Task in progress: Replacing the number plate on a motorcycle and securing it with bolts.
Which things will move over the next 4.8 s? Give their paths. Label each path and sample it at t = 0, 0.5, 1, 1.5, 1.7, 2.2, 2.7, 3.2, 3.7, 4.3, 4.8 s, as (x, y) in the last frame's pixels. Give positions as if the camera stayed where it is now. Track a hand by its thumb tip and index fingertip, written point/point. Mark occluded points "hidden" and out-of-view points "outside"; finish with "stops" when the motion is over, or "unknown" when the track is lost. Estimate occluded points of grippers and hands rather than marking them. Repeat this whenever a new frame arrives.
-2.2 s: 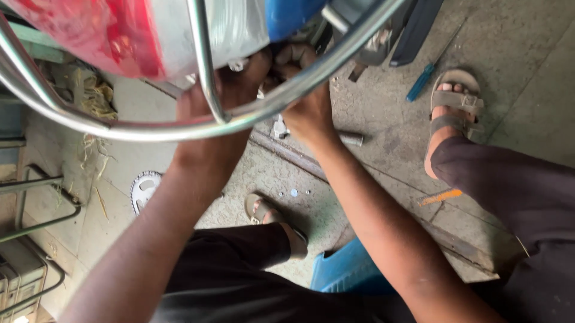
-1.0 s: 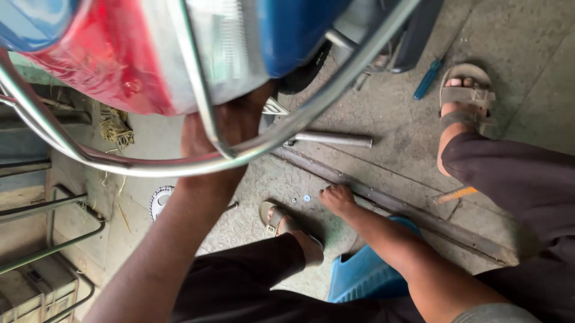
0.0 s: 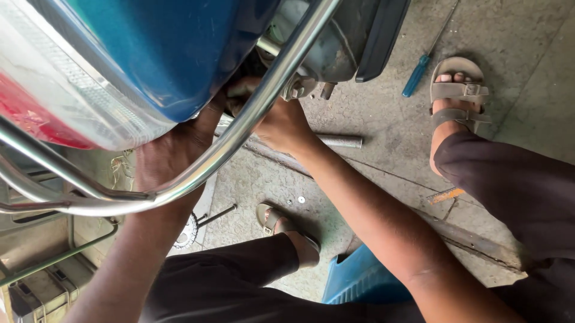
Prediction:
white number plate: (223, 123) (214, 119) (217, 122) (220, 123) (221, 122) (224, 124) (227, 126) (230, 129) (232, 132) (231, 121) (213, 109)
left hand: (195, 125)/(217, 84) (202, 117)/(197, 90) (202, 119)/(187, 117) (206, 117)/(198, 119) (204, 116)/(198, 120) (205, 114)/(200, 118) (203, 118)/(200, 122) (202, 121)/(202, 125) (200, 121)/(201, 124) (206, 123)/(199, 118) (208, 131)/(197, 113)
right hand: (231, 118)/(233, 98) (224, 102)/(225, 92) (216, 92)/(232, 72) (214, 93)/(232, 65) (210, 92)/(229, 63) (212, 93)/(234, 62) (226, 86)/(225, 90) (233, 79)/(235, 100) (215, 97)/(222, 106) (218, 98)/(223, 100) (229, 94)/(241, 93)

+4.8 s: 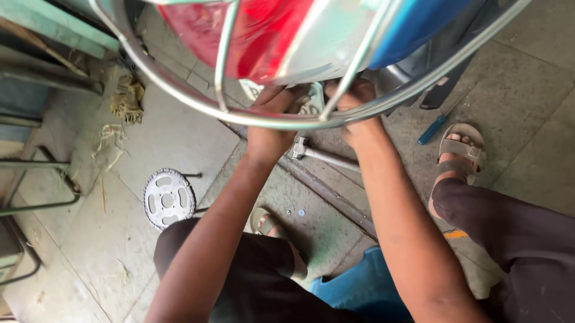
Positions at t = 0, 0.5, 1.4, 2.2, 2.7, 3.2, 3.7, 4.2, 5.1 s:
white number plate: (286, 97) (287, 91) (312, 81) (312, 81) (312, 81) (312, 81) (309, 85) (301, 96) (306, 94)
flat silver washer: (301, 212) (301, 212) (296, 217) (245, 180) hidden hidden hidden hidden hidden
left hand: (302, 106)/(305, 87) (299, 111)/(306, 99) (180, 139)/(167, 127) (208, 172)/(205, 160) (234, 142)/(230, 140) (239, 117)/(232, 102) (240, 70)/(249, 67) (229, 69)/(229, 58) (239, 64)/(240, 49)
right hand: (325, 84)/(326, 89) (331, 89)/(332, 89) (292, 217)/(292, 212) (239, 177)/(241, 174) (237, 147)/(235, 141) (286, 142)/(288, 159) (329, 209)/(355, 212) (319, 213)/(340, 214) (293, 195)/(306, 198)

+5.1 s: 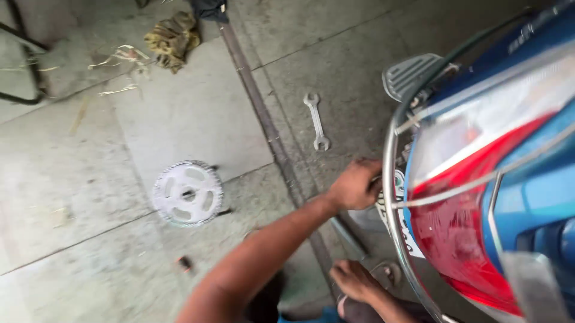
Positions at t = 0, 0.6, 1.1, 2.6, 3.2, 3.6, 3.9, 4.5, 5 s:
left hand: (383, 182)/(390, 171) (386, 183)/(399, 168) (378, 175)/(381, 170) (366, 143)/(369, 146) (417, 146)/(421, 149) (421, 146)/(428, 149) (408, 144)/(420, 152) (420, 133)/(427, 149) (412, 149)/(417, 159)
right hand: (332, 272)/(338, 277) (323, 211)/(319, 207) (318, 190)/(318, 190) (350, 152)/(355, 151) (413, 164)/(421, 169) (411, 160)/(423, 164) (404, 165)/(408, 165) (395, 161)/(404, 164) (391, 164)/(401, 168)

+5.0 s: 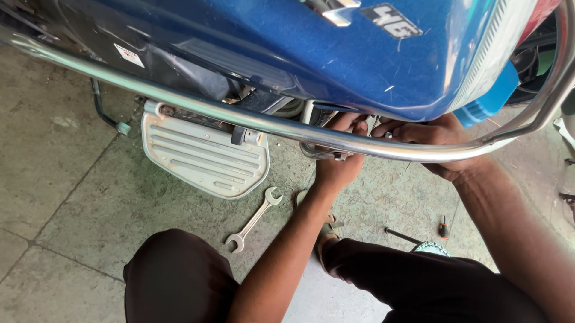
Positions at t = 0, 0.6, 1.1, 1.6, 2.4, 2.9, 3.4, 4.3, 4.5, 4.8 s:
small steel nut: (388, 135) (384, 134) (377, 131) hidden hidden hidden hidden hidden hidden hidden
left hand: (366, 125)/(372, 113) (362, 131)/(359, 125) (368, 139)/(366, 124) (373, 140)/(369, 128) (370, 124)/(364, 106) (370, 122)/(366, 106) (369, 114)/(366, 112) (363, 117)/(359, 111) (363, 115)/(363, 107) (365, 116)/(368, 109)
right hand: (400, 139)/(386, 124) (393, 141)/(389, 132) (384, 130)/(386, 111) (380, 128)/(385, 108) (395, 107)/(384, 114) (400, 110)/(393, 109) (400, 110)/(395, 106) (394, 109)/(393, 108) (411, 101)/(401, 91) (407, 120)/(409, 106)

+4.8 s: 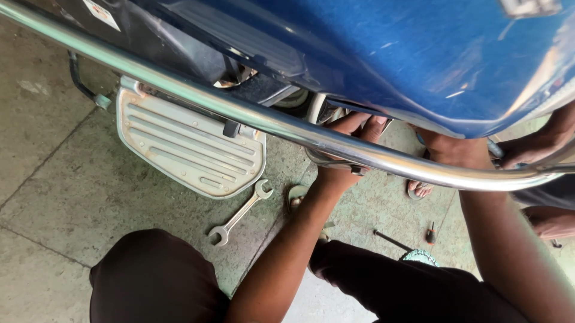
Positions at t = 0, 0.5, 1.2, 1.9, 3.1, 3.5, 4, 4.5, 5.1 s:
left hand: (381, 118)/(384, 110) (379, 109)/(375, 114) (369, 115)/(362, 119) (313, 162)/(312, 151) (373, 108)/(379, 104) (378, 106)/(373, 99) (378, 110)/(369, 104) (381, 114)/(376, 109) (383, 109)/(380, 102)
right hand: (418, 124)/(422, 109) (396, 124)/(425, 105) (383, 111)/(411, 108) (376, 112)/(407, 109) (378, 107)/(404, 107) (376, 115)/(406, 108) (393, 123)/(408, 113) (407, 116)/(409, 111) (409, 119)/(413, 111)

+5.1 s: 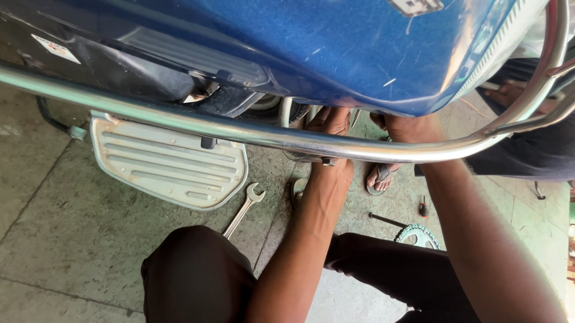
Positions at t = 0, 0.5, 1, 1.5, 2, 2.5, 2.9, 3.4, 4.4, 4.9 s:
T-handle socket wrench: (515, 70) (515, 70) (515, 70) (515, 70) (515, 70) (515, 70) (515, 70) outside outside outside
left hand: (349, 97)/(346, 91) (345, 104)/(344, 98) (313, 132)/(313, 128) (319, 139)/(320, 134) (348, 103)/(348, 98) (349, 97)/(349, 91) (346, 96)/(341, 109) (360, 115)/(356, 106) (442, 132)/(419, 102) (456, 115)/(437, 116)
right hand: (376, 102)/(379, 95) (377, 103)/(374, 92) (378, 98)/(379, 94) (384, 98)/(380, 101) (376, 98)/(377, 93) (376, 100)/(376, 98) (375, 80)/(370, 83) (524, 92)/(551, 52) (574, 210)/(563, 204) outside

